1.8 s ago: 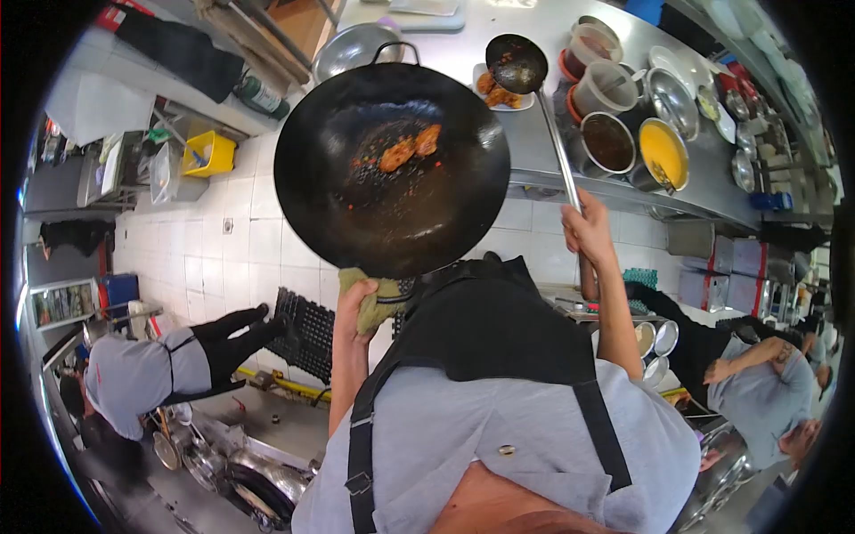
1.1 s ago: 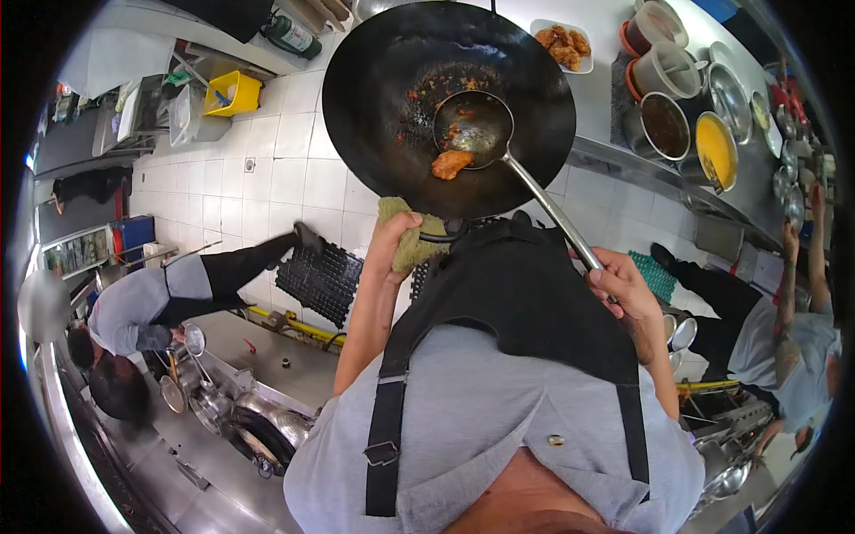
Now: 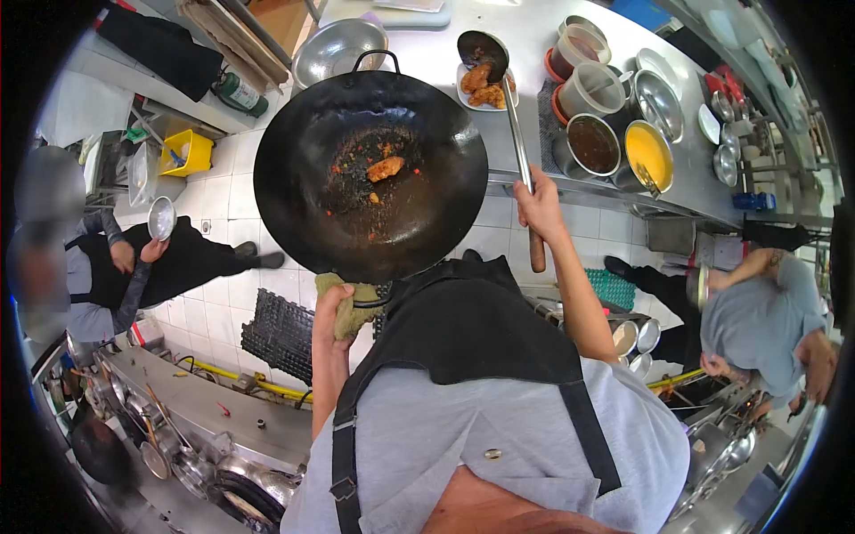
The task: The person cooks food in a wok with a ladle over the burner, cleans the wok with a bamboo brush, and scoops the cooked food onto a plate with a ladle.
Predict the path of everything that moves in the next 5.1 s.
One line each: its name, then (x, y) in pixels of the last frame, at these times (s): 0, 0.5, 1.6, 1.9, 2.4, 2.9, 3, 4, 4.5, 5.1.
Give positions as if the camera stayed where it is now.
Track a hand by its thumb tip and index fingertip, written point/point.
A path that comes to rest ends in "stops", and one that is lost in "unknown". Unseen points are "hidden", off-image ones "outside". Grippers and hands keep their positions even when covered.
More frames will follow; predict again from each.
black wok: (371, 176) (380, 173) (388, 180) (375, 177) (378, 173) (379, 177) (379, 177) (382, 147) (392, 144) (382, 139)
long steel ladle with wooden grip: (514, 127) (536, 128) (449, 244) (482, 214) (559, 110) (540, 102) (535, 97) (499, 168) (466, 169) (452, 208)
olive green cloth: (350, 304) (355, 304) (364, 298) (354, 301) (353, 304) (356, 304) (355, 304) (360, 278) (354, 271) (326, 266)
glazed fried chicken piece: (385, 168) (394, 165) (365, 226) (396, 176) (501, 78) hidden hidden hidden hidden hidden
left hand: (348, 288)/(351, 277) (354, 286)/(361, 273) (364, 279)/(369, 270) (352, 281)/(367, 275) (350, 285)/(360, 270) (353, 288)/(362, 275) (354, 287)/(363, 274) (361, 266)/(362, 246) (353, 259)/(359, 238) (332, 253)/(337, 240)
right hand: (517, 185)/(518, 170) (538, 189)/(542, 170) (516, 303)/(496, 294) (541, 273)/(517, 265) (593, 174)/(584, 171) (563, 152)/(563, 129) (560, 152)/(563, 129) (510, 243)/(516, 214) (480, 259)/(486, 228) (501, 287)/(497, 241)

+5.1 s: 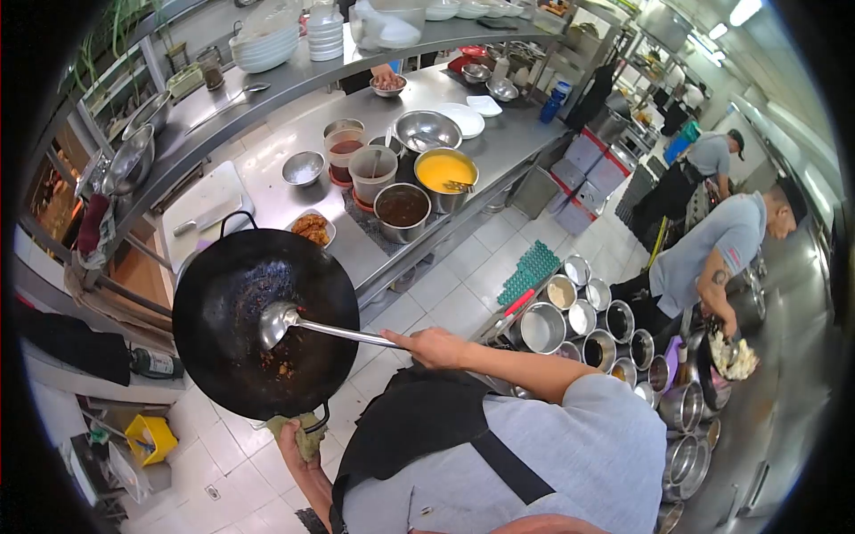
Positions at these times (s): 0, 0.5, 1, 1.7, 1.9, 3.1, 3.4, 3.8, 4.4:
black wok: (265, 324) (267, 329) (263, 288) (242, 245) (233, 244) (219, 231) (218, 233) (226, 244) (500, 368)
long steel ladle with wooden grip: (341, 332) (392, 317) (385, 271) (320, 236) (348, 239) (352, 231) (353, 236) (368, 259) (581, 435)
olive green cloth: (299, 434) (293, 431) (292, 384) (253, 332) (237, 322) (230, 300) (237, 308) (234, 344) (360, 450)
left hand: (295, 421)/(292, 412) (291, 418)/(284, 406) (285, 373)/(281, 364) (253, 323)/(249, 316) (238, 313)/(235, 306) (229, 287)/(222, 284) (233, 293)/(227, 290) (230, 330)/(229, 324) (388, 447)/(398, 426)
right hand: (420, 352)/(385, 326) (458, 328)/(426, 314) (449, 274)/(417, 265) (381, 257)/(357, 237) (405, 255)/(379, 235) (411, 253)/(387, 231) (411, 255)/(388, 235) (428, 300)/(414, 270) (508, 511)/(534, 474)

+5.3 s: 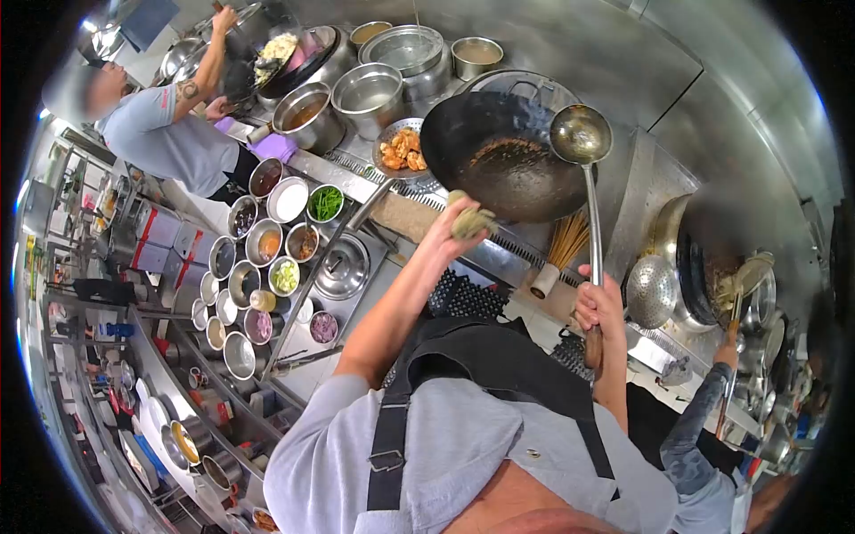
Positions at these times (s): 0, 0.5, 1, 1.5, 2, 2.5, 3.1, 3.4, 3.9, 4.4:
black wok: (508, 158) (530, 128) stops
long steel ladle with wooden grip: (593, 220) (511, 60) (468, 53) (507, 59) (521, 133) (476, 97) (484, 93) (489, 93) (451, 98) (451, 125)
olive green cloth: (469, 219) (472, 195) (414, 210) (426, 217) (417, 216) (407, 214) stops
bamboo wok brush: (562, 250) (562, 250) (562, 250) (562, 250) (562, 250) (591, 126) (523, 116) (536, 125) (553, 126) (530, 97)
left hand: (474, 201)/(473, 204) (468, 185)/(457, 169) (406, 207)/(399, 181) (424, 207)/(422, 188) (499, 154)/(515, 163) (424, 88)/(427, 84) (438, 84)/(430, 92) (434, 89)/(429, 86) (383, 115)/(397, 104) (424, 134)/(411, 142)
right hand: (585, 284)/(582, 270) (522, 81)/(520, 83) (472, 50)/(466, 53) (525, 70)/(510, 69) (566, 203)/(566, 216) (587, 179)/(603, 148) (548, 145)/(543, 130) (554, 154)/(554, 138) (574, 147)/(576, 133) (551, 132)/(552, 113)

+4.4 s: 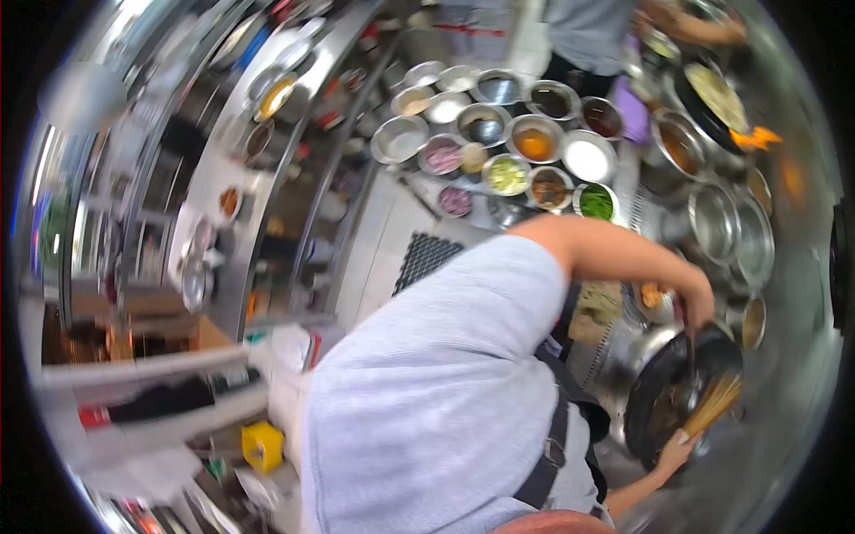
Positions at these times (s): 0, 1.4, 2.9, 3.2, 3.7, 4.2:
long steel ladle with wooden grip: (692, 363) (759, 253) (686, 459) (623, 507) (578, 496) (559, 472)
bamboo wok brush: (711, 409) (587, 500) (575, 457) stops
left hand: (684, 334)/(677, 319) (749, 237)/(747, 237) (648, 410)/(665, 405) (592, 458)/(609, 459) (512, 486)/(537, 489) (511, 393)/(522, 390)
right hand: (679, 436)/(696, 431) (558, 507)/(570, 516) (516, 386)/(525, 387) (509, 388)/(510, 389) (539, 496)/(542, 483) (515, 461)/(533, 469)

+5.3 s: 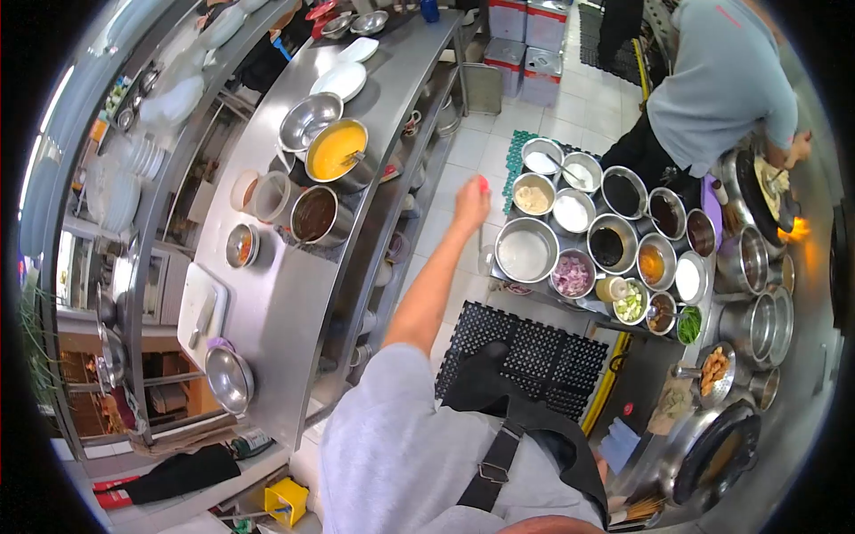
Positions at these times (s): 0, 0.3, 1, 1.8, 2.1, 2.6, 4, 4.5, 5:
black wok: (721, 454) (721, 454) (721, 454) (717, 462) (715, 459) (703, 467) (707, 467) (719, 464) (719, 462)
red long-nosed gas lighter: (482, 191) (674, 303) outside outside outside outside (707, 532) outside (685, 491)
left hand: (488, 194)/(486, 188) (661, 302)/(665, 284) (577, 477)/(585, 479) (700, 495)/(705, 493) (695, 491)/(695, 485) (684, 498)/(689, 490) (687, 485)/(693, 479) (694, 484)/(698, 477) (681, 492)/(686, 486)
right hand: (587, 458)/(595, 452) (609, 439)/(613, 424) outside outside outside outside (700, 533)/(704, 533) outside (675, 498)/(685, 494)

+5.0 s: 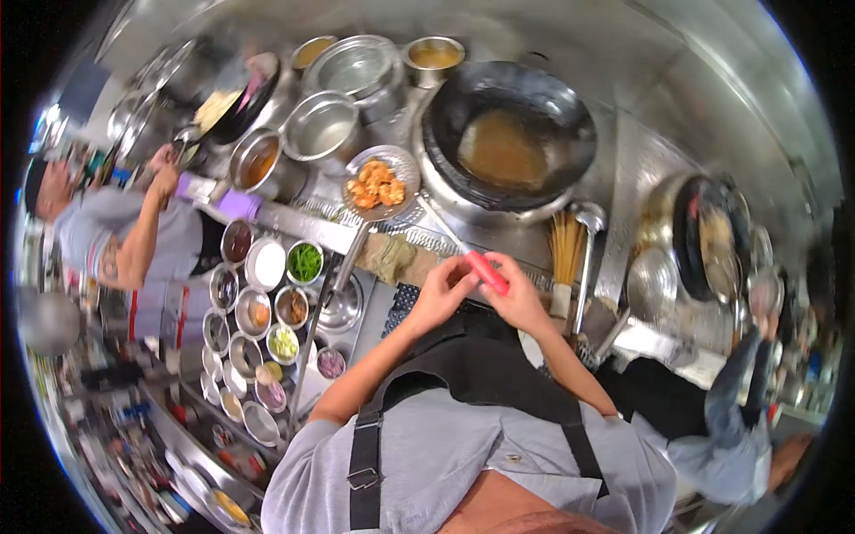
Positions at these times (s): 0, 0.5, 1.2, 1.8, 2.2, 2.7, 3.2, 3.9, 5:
bamboo wok brush: (565, 260) (565, 260) (565, 260) (565, 260) (562, 255) (615, 231) (480, 123) (545, 128) (469, 130)
red long-nosed gas lighter: (481, 267) (364, 355) (245, 440) hidden hidden hidden hidden hidden hidden
left hand: (476, 280)/(474, 264) (359, 373)/(347, 345) (246, 435)/(246, 436) (277, 435)/(277, 434) (382, 374)/(382, 373) (511, 325)/(517, 311) (496, 334)/(508, 313) (492, 340)/(506, 316) (370, 372)/(372, 366)
right hand: (485, 289)/(490, 259) (386, 358)/(372, 333) (353, 407)/(345, 393) (484, 346)/(486, 330) (550, 299)/(572, 277) (610, 292)/(620, 264) (502, 155)/(504, 130) (562, 152)/(560, 135) (498, 162)/(501, 136)

